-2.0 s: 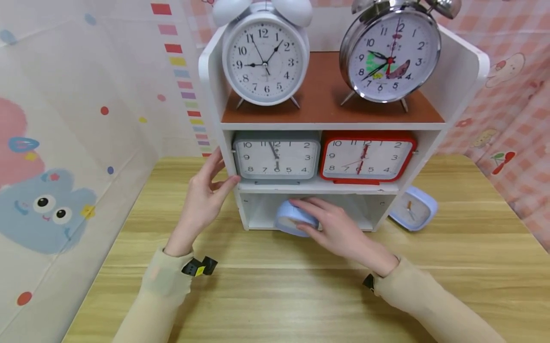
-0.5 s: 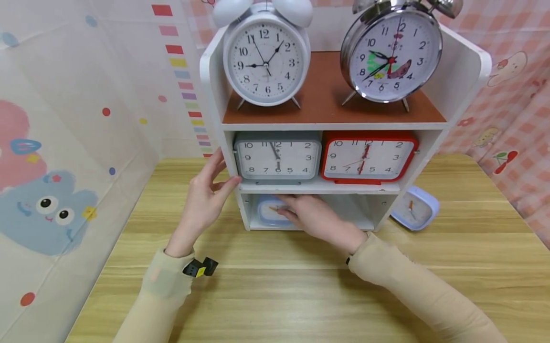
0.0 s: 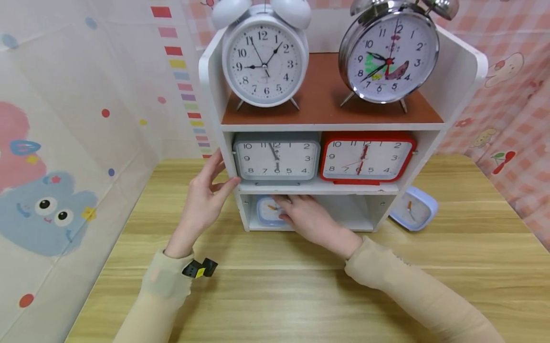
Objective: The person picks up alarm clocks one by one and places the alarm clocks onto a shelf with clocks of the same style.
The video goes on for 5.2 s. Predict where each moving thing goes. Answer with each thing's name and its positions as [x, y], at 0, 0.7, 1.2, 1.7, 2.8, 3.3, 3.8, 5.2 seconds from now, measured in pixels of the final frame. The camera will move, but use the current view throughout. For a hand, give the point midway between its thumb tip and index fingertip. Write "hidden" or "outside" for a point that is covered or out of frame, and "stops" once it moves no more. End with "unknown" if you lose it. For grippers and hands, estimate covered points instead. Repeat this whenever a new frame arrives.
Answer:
right hand: [273, 204] [272, 204] [273, 208] [283, 225] [351, 218] [408, 194] [411, 184] [403, 196]

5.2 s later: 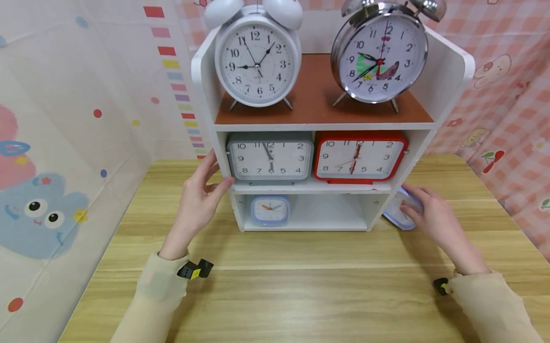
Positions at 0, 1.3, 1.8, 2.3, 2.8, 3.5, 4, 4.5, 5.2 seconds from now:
small light blue square alarm clock: [405, 208] [407, 215] [411, 229] [402, 242] [387, 247] [364, 241] [347, 229] [340, 217] [337, 213]
right hand: [396, 195] [399, 204] [400, 219] [390, 233] [372, 240] [354, 236] [339, 226] [331, 214] [328, 207]

